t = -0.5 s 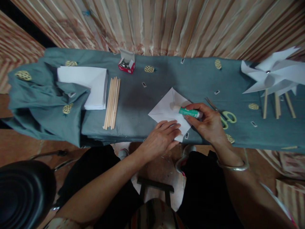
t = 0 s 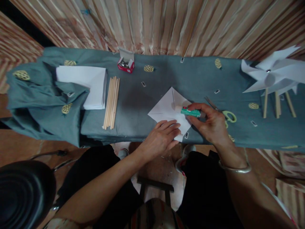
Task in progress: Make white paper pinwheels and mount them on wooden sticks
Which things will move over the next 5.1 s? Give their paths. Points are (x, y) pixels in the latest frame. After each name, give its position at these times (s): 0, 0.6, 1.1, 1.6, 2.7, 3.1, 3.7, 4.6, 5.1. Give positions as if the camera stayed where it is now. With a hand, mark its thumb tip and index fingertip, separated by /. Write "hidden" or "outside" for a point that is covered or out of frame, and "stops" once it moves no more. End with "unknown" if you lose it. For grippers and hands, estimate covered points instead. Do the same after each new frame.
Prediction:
green and white glue stick: (190, 112) (187, 114) (193, 110) (194, 112) (182, 118) (175, 118) (145, 104) (135, 106) (135, 106)
white glue stick cap: hidden hidden hidden (166, 116) (167, 120) (160, 121) (134, 111) (124, 110) (124, 110)
white paper square with diagonal slits: (172, 114) (172, 114) (172, 114) (172, 114) (172, 114) (172, 114) (172, 114) (180, 110) (179, 107)
left hand: (179, 142)/(181, 135) (179, 142)/(181, 135) (179, 143)/(182, 135) (168, 121)/(168, 113) (170, 126)/(169, 116) (164, 126)/(164, 117) (141, 113)/(140, 107) (171, 137)/(174, 126) (173, 130)/(175, 125)
right hand: (189, 116)/(187, 111) (186, 118)/(183, 112) (189, 113)/(190, 108) (194, 112)/(194, 108) (181, 117)/(180, 114) (172, 117)/(171, 111) (184, 107)/(182, 99) (189, 134)/(181, 122) (182, 134)/(181, 121)

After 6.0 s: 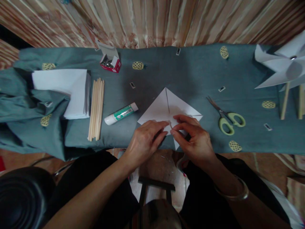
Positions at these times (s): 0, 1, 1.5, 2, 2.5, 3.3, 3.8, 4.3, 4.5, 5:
white paper square with diagonal slits: (169, 118) (170, 117) (170, 117) (169, 117) (168, 115) (173, 121) (173, 124) stops
left hand: (167, 133)/(169, 126) (165, 133)/(170, 130) (166, 132)/(170, 128) (166, 131)/(170, 128) (166, 133)/(168, 128) (158, 128)/(165, 125) (174, 148)/(175, 141) (171, 147)/(172, 143) (171, 148)/(172, 145) (171, 152)/(176, 144)
right hand: (173, 131)/(172, 132) (175, 128)/(174, 131) (176, 127)/(173, 129) (179, 127)/(169, 120) (175, 127)/(164, 120) (195, 124)/(194, 112) (195, 133)/(192, 135) (188, 143)/(182, 137) (186, 138)/(183, 138) (178, 131)/(176, 132)

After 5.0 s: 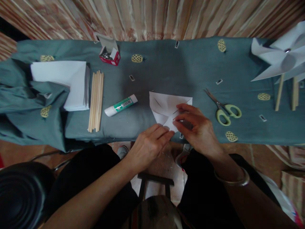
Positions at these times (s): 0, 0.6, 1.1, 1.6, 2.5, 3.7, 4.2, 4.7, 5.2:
right hand: (177, 122)/(174, 123) (174, 121)/(172, 122) (174, 121)/(173, 122) (173, 121)/(173, 122) (174, 121)/(171, 122) (174, 122)/(168, 121) (171, 126)/(163, 121) (174, 126)/(165, 121) (179, 123)/(166, 116)

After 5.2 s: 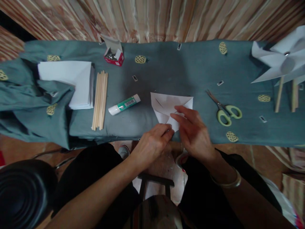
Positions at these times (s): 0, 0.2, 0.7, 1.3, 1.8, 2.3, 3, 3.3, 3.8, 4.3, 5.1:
left hand: (171, 138)/(174, 134) (170, 138)/(174, 133) (166, 133)/(171, 129) (171, 136)/(170, 126) (168, 135)/(169, 132) (167, 137)/(170, 130) (166, 137)/(170, 131) (165, 134)/(169, 130) stops
right hand: (181, 122)/(168, 114) (190, 109)/(184, 97) (195, 106)/(190, 100) (187, 125)/(185, 117) (189, 126)/(181, 121) (178, 127)/(177, 127) (173, 122)/(171, 124) (172, 121)/(170, 123) (171, 121)/(170, 124) (172, 121)/(170, 123) (172, 123)/(163, 120)

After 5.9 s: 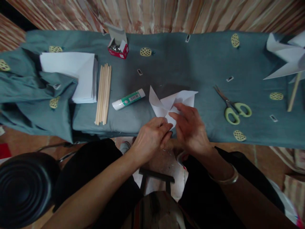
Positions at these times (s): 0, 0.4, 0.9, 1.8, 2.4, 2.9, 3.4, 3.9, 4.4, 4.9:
white paper square with diagonal slits: (169, 111) (168, 110) (169, 110) (174, 107) (175, 106) (186, 110) stops
left hand: (170, 132)/(173, 128) (169, 132)/(172, 129) (170, 132)/(171, 130) (160, 115)/(165, 113) (176, 130)/(175, 128) (179, 133)/(179, 131) (180, 130)/(182, 125) (182, 130)/(182, 127) (180, 130)/(180, 130) (182, 132)/(188, 124)
right hand: (176, 122)/(165, 116) (173, 123)/(162, 114) (182, 120)/(170, 109) (197, 111)/(197, 99) (202, 116)/(190, 106) (214, 121)/(199, 116) (208, 124)/(196, 118) (212, 123)/(198, 118) (201, 123)/(195, 122) (193, 119)/(190, 119)

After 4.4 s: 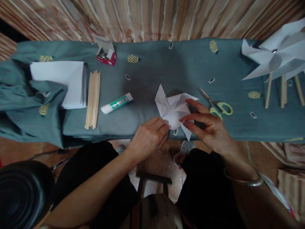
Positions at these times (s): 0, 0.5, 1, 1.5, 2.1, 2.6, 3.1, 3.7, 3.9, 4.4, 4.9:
left hand: (167, 131)/(168, 131) (168, 133)/(174, 125) (167, 129)/(172, 126) stops
right hand: (185, 123)/(180, 123) (178, 120)/(176, 120) (178, 119)/(172, 112) (177, 118)/(171, 110) (178, 119)/(171, 113) (177, 121)/(169, 114) (179, 121)/(169, 111) (178, 121)/(167, 110) (177, 121)/(167, 111) stops

